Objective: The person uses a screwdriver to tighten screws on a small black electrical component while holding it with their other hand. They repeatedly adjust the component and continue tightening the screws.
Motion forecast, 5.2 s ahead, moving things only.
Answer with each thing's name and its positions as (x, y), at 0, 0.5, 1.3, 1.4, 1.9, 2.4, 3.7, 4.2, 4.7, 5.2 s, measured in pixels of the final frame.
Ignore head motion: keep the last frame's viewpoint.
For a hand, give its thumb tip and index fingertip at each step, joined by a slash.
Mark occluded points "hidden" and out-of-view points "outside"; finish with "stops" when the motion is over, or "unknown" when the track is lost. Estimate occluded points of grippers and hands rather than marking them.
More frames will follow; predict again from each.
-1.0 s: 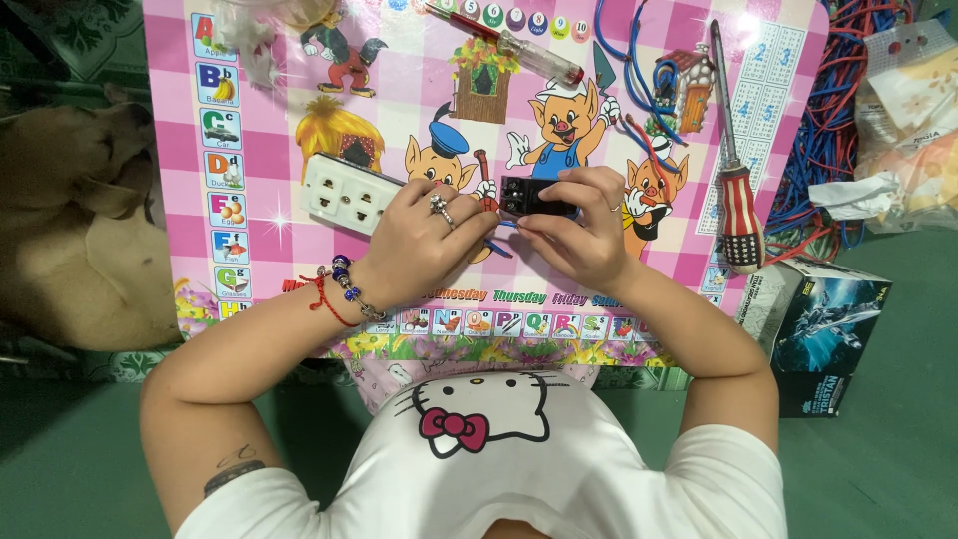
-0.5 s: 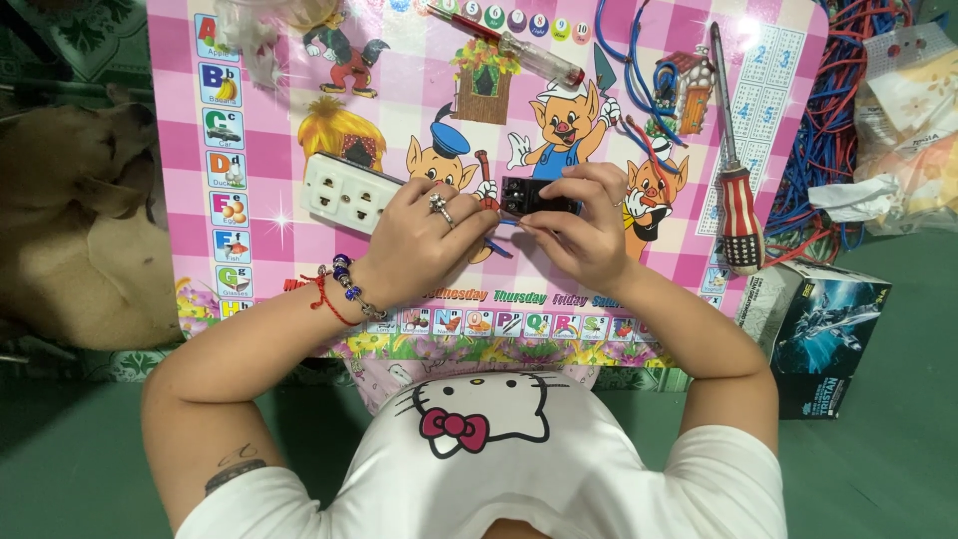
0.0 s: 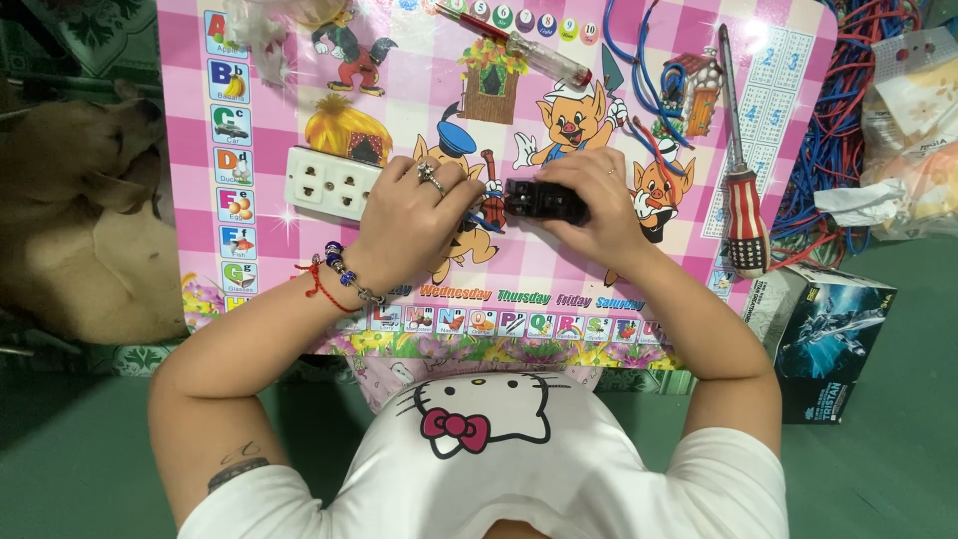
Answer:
small black electrical component: (543, 201) (542, 207) (535, 220) (534, 215) (538, 204) stops
left hand: (474, 195)/(478, 190) (474, 198)/(476, 192) (479, 203)/(480, 199) (480, 202)/(481, 200) (485, 224)/(481, 210) (496, 222)/(480, 216) (499, 222)/(485, 219) (498, 222)/(486, 222) (492, 214)/(483, 213) (479, 200)/(477, 199)
right hand: (524, 213)/(537, 176) (525, 221)/(534, 183) (514, 230)/(523, 197) (513, 225)/(524, 189) (519, 217)/(527, 179) (511, 246)/(516, 220) (517, 226)/(519, 226) (518, 230)/(521, 230) (512, 226)/(531, 181) (518, 220)/(524, 187)

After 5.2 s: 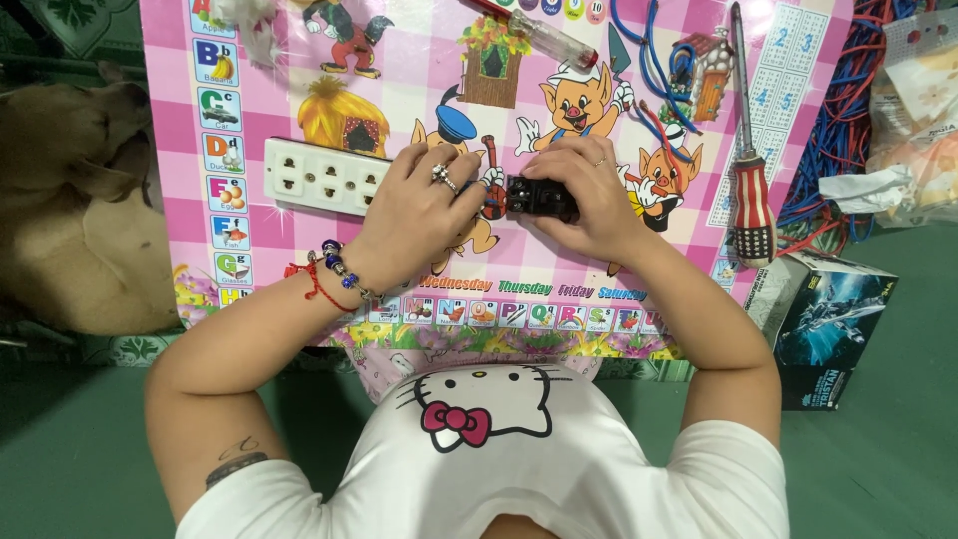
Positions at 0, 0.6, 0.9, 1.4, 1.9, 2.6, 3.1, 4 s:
white power strip with blue wires: (337, 180) (342, 183) (348, 187) (350, 182) (355, 185) (361, 190) stops

